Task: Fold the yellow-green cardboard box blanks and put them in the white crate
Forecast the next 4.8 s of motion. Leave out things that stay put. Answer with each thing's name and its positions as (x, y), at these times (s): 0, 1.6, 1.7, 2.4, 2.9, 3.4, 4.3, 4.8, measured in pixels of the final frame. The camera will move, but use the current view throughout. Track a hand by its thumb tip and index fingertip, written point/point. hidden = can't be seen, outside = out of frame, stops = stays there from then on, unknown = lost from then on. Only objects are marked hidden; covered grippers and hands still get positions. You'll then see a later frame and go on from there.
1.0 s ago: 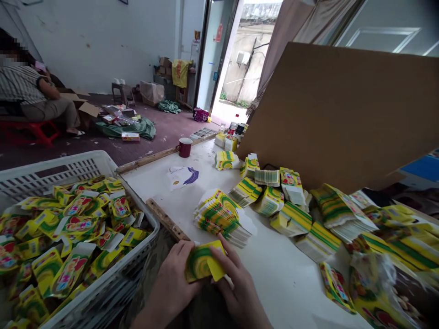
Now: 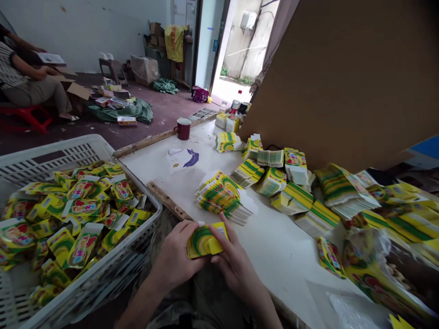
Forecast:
yellow-green cardboard box blank: hidden (191, 231) (195, 229) (209, 243) (206, 249) (203, 243) (65, 237) (65, 237)
yellow-green cardboard box blank: hidden hidden hidden hidden hidden hidden (228, 185) (171, 233)
right hand: (217, 252)/(212, 227) (195, 253)/(197, 233) (203, 244)/(199, 235) (222, 239)/(233, 212) (212, 251)/(207, 225) (217, 253)/(208, 242) (238, 198)/(240, 184) (185, 266)/(193, 227)

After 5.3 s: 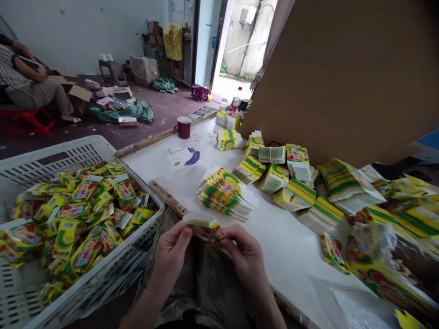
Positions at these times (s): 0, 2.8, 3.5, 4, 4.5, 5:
yellow-green cardboard box blank: (204, 230) hidden hidden (71, 213) stops
yellow-green cardboard box blank: hidden (218, 188) (189, 221) (190, 236) (196, 225) (211, 250)
left hand: (187, 226)/(192, 219) (187, 221)/(191, 217) (187, 215)/(195, 202) (194, 223)/(197, 211) unknown
right hand: (223, 237)/(217, 237) (236, 199)/(239, 184) (203, 241)/(207, 227) (198, 248)/(209, 238) (198, 247)/(204, 232) (226, 259)/(216, 247)

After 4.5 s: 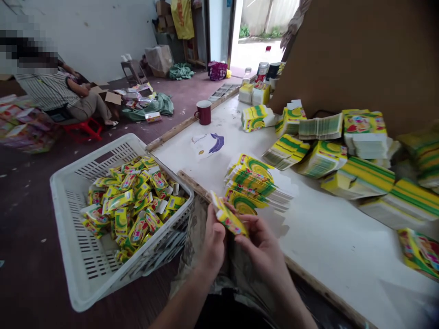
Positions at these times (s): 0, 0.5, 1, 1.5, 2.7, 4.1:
yellow-green cardboard box blank: (228, 216) (247, 243) (255, 248) (243, 233) hidden hidden
right hand: (232, 238)/(237, 223) (265, 254)/(254, 242) (257, 244)/(255, 210) (254, 249)/(248, 222) (271, 235)/(276, 228) (248, 244)/(258, 234)

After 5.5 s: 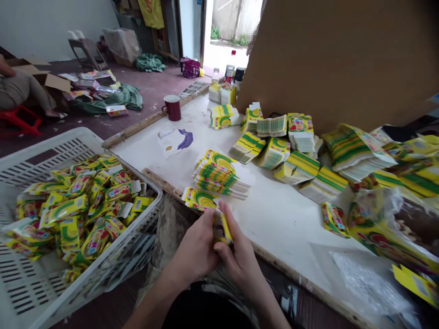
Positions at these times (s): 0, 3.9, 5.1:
yellow-green cardboard box blank: (201, 199) (224, 227) (187, 212)
right hand: (218, 236)/(220, 206) (218, 235)/(223, 201) (203, 231)/(202, 213)

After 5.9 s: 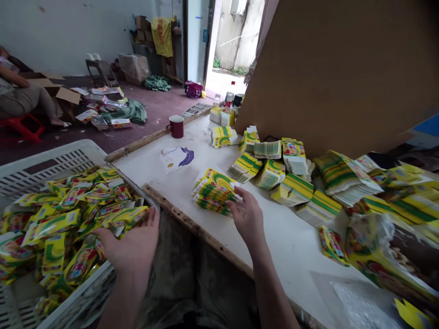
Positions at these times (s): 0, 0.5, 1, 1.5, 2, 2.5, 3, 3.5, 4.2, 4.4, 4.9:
yellow-green cardboard box blank: (128, 218) (125, 226) stops
yellow-green cardboard box blank: (219, 183) (219, 184) (189, 222) (198, 241) (215, 248) (210, 242) (204, 237) hidden hidden hidden hidden
yellow-green cardboard box blank: hidden hidden hidden hidden hidden hidden hidden (220, 183) (208, 201) (206, 207) (205, 212)
left hand: (98, 224)/(134, 206) (174, 213)/(186, 205) (175, 222)/(191, 214) (188, 262)/(188, 209) (217, 262)/(215, 227) (203, 255)/(201, 227) (205, 255)/(197, 227) (164, 213)/(169, 209) (208, 208)/(205, 209) (208, 209)/(204, 209) (203, 224)/(201, 222)
right hand: (229, 201)/(232, 189) (226, 203)/(230, 185) (197, 247)/(200, 224) (216, 246)/(200, 245) (218, 232)/(210, 216) (217, 246)/(217, 218) (210, 251)/(218, 219) (229, 195)/(231, 183) (221, 214)/(218, 203) (224, 211)/(223, 201) (221, 214)/(216, 208)

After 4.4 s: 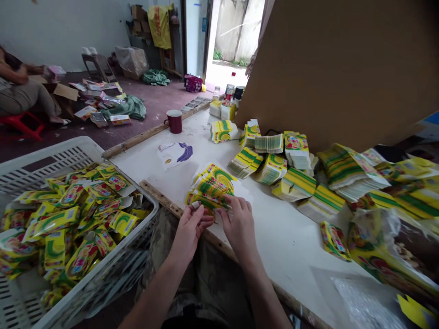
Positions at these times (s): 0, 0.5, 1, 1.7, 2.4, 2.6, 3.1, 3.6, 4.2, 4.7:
yellow-green cardboard box blank: (204, 203) (203, 209) (203, 208) (178, 229) (189, 225) (194, 224) (205, 244) (203, 242) (199, 237) hidden
left hand: (205, 205)/(202, 206) (200, 221)/(199, 219) (199, 221)/(199, 219) (155, 220)/(182, 206) (174, 224)/(187, 218) (174, 216)/(182, 210) (206, 257)/(201, 222) (208, 258)/(212, 230) (199, 251)/(194, 224) (125, 207)/(134, 209)
right hand: (222, 207)/(221, 197) (220, 210)/(214, 204) (219, 214)/(216, 208) (207, 234)/(205, 227) (197, 241)/(196, 232) (213, 233)/(206, 230) (220, 241)/(227, 211) (202, 256)/(203, 220) (209, 246)/(201, 240) (234, 189)/(238, 178)

